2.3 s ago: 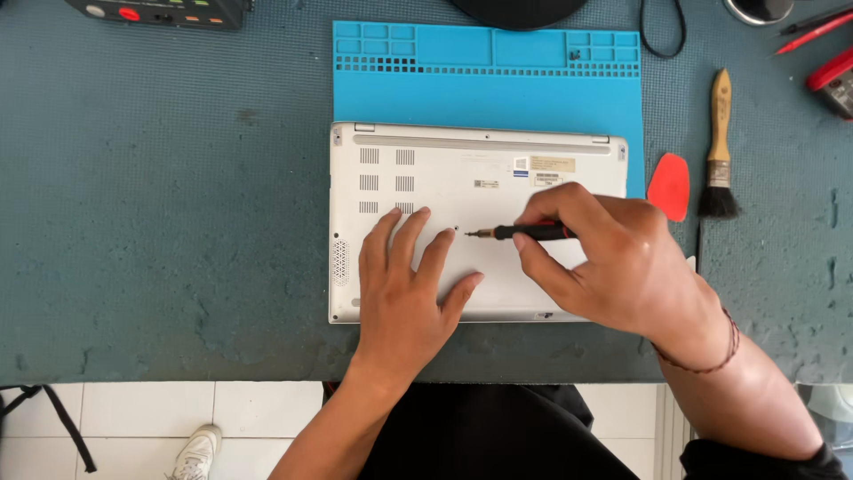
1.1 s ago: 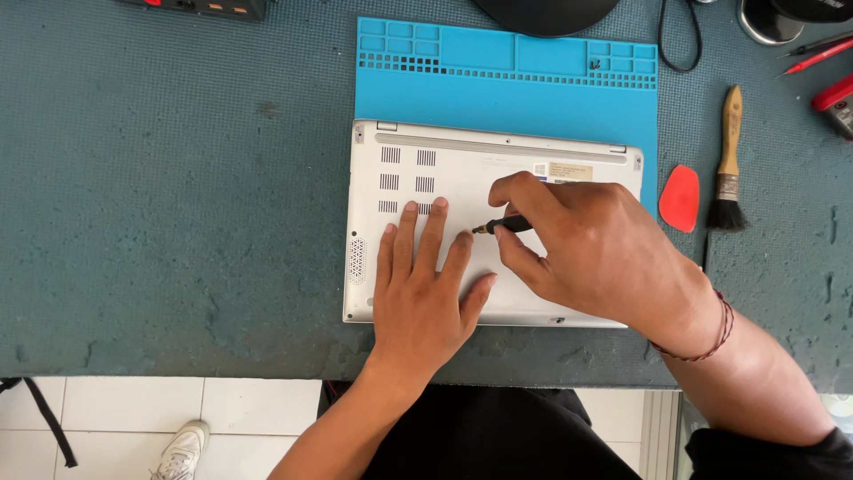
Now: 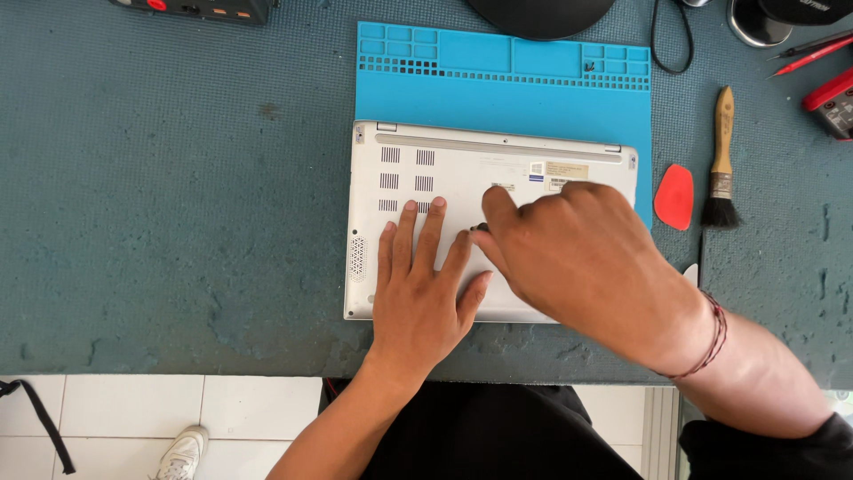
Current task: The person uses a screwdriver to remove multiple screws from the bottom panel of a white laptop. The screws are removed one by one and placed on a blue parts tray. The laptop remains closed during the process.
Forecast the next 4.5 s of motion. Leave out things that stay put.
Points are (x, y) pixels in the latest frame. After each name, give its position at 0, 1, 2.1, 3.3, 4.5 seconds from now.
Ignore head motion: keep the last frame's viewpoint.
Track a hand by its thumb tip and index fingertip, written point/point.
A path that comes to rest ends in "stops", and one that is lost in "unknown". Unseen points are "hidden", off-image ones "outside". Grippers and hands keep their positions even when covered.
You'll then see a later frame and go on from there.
right hand: (478, 239)/(528, 228) (492, 227)/(532, 216) (489, 229)/(541, 211) (490, 235)/(540, 229) (495, 235)/(531, 227)

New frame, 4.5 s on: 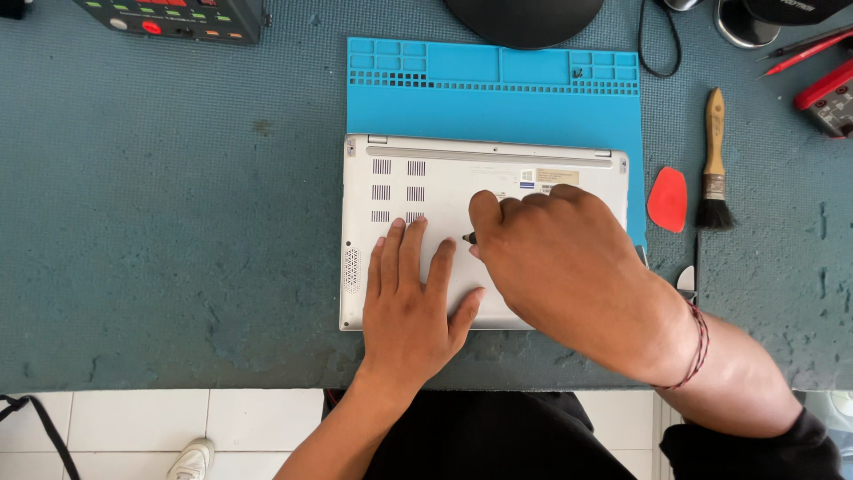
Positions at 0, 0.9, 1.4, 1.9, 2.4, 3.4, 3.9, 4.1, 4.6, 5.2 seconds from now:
black and red precision screwdriver: (473, 237) (506, 238) (637, 180) (628, 72) (638, 117) (585, 315) (585, 311) (583, 312) (578, 315) (590, 310)
left hand: (481, 285)/(449, 241) (483, 283)/(466, 238) (512, 281)/(480, 237) (574, 263)/(556, 230) (574, 247)/(563, 213) (550, 318)/(550, 298) (553, 322)/(550, 295) (553, 325)/(551, 298) (536, 312)/(538, 311) (522, 308)/(525, 307)
right hand: (484, 245)/(518, 236) (504, 246)/(532, 237) (643, 184)/(652, 178) (640, 71)/(641, 68) (657, 109)/(655, 118) (612, 308)/(590, 322) (605, 305)/(587, 309) (602, 307)/(583, 309) (591, 317)/(583, 310) (609, 311)/(604, 302)

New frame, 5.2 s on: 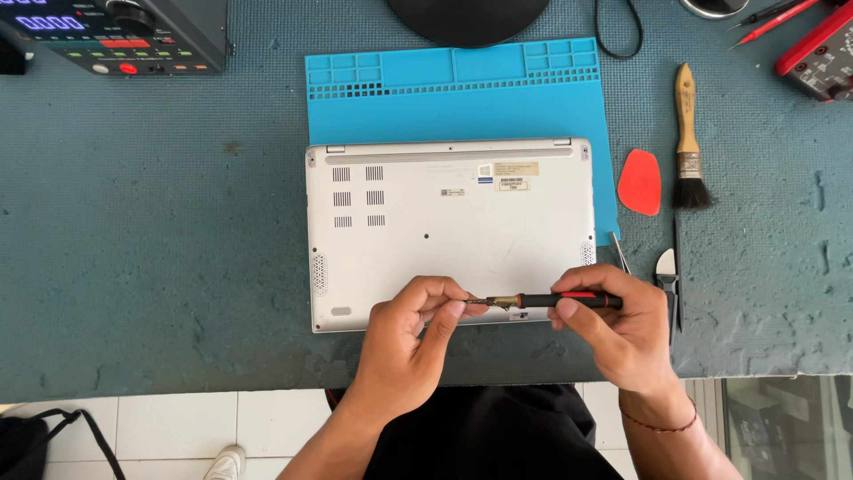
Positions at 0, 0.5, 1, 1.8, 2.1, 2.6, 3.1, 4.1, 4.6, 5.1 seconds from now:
black and red precision screwdriver: (544, 301) (541, 282) (495, 140) (458, 114) (436, 126) (450, 124) (455, 122) (453, 124) (446, 129) (447, 131)
left hand: (458, 302)/(466, 301) (449, 287)/(458, 282) (461, 218)/(435, 163) (464, 215)/(432, 147) stops
right hand: (561, 300)/(558, 292) (550, 292)/(559, 270) (513, 134)/(519, 126) (465, 111)/(469, 108) (438, 124)/(475, 121) (463, 127)/(475, 101) (451, 130)/(490, 107) (455, 128)/(493, 112) (458, 134)/(481, 115) (478, 135)/(473, 119)

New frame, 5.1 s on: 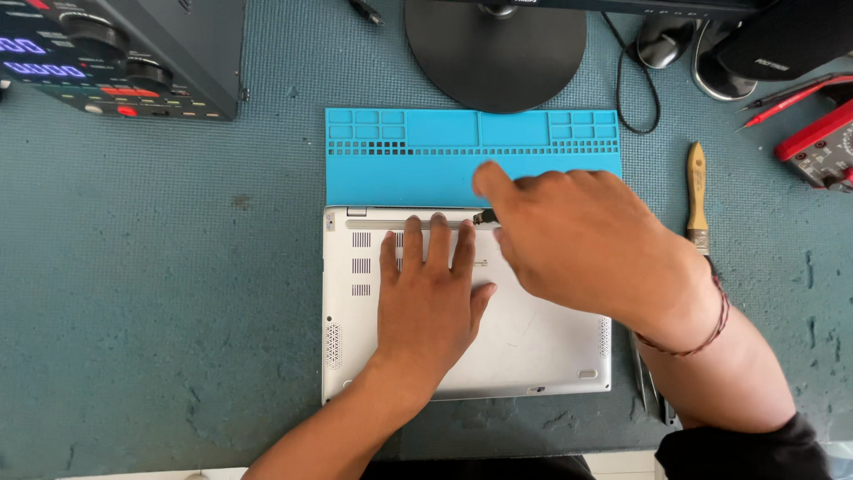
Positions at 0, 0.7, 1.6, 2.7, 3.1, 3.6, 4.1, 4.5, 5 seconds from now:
black and red precision screwdriver: (488, 216) (490, 214) (486, 214) (489, 210) (488, 210) (490, 214) (568, 274) (573, 279) (586, 295)
left hand: (488, 283)/(461, 226) (487, 285)/(463, 226) (488, 284)/(461, 225) (487, 284)/(462, 225) (487, 284)/(460, 225) (487, 285)/(461, 227) (512, 285)/(517, 267) (520, 287)/(529, 284) (535, 303)/(550, 305)
right hand: (521, 225)/(516, 206) (522, 215)/(529, 204) (515, 218)/(514, 204) (499, 223)/(528, 193) (494, 218)/(529, 197) (497, 219)/(526, 198) (577, 270)/(573, 275) (574, 282)/(574, 270) (590, 286)/(587, 288)

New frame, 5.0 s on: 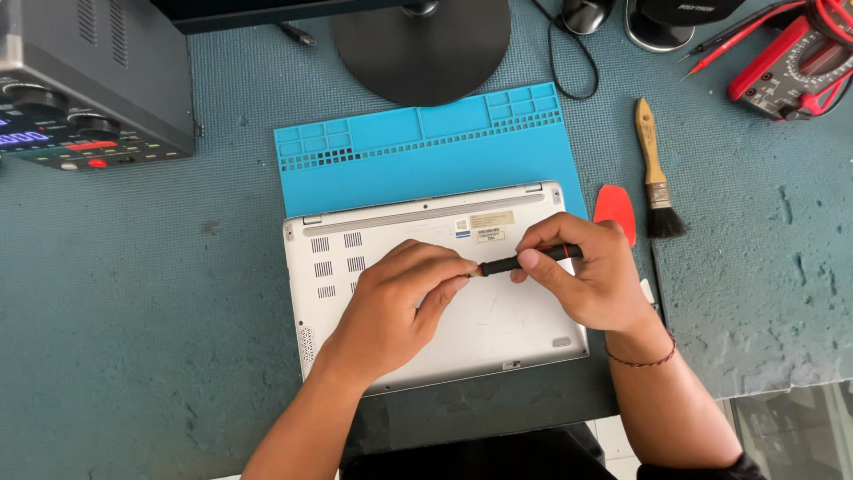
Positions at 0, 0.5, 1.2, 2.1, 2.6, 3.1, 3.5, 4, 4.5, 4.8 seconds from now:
black and red precision screwdriver: (520, 261) (517, 280) (515, 258) (532, 255) (530, 260) (593, 244) (636, 183) (618, 169) (591, 179) (595, 186)
left hand: (462, 275)/(476, 274) (467, 296)/(475, 294) (462, 271)/(465, 273) (439, 263)/(436, 247) (440, 265)/(437, 249) (488, 280)/(472, 217) (574, 273)/(551, 206) (580, 267)/(553, 199) stops
right hand: (522, 253)/(521, 255) (521, 271)/(520, 273) (521, 246)/(523, 252) (550, 257)/(560, 252) (548, 270)/(557, 262) (599, 238)/(625, 226) (644, 180)/(650, 169) (611, 169)/(613, 149) (583, 170)/(619, 176) (600, 195)/(619, 179)

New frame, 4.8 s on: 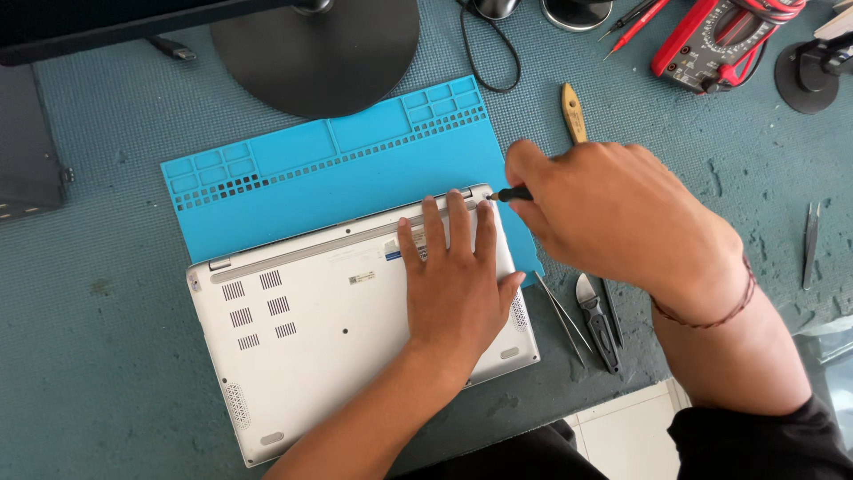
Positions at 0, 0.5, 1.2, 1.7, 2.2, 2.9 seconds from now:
right hand: (522, 203)/(540, 183) (509, 197)/(559, 192) (504, 191)/(543, 166) (516, 201)/(546, 180) (521, 198)/(544, 173) (514, 194)/(543, 173)

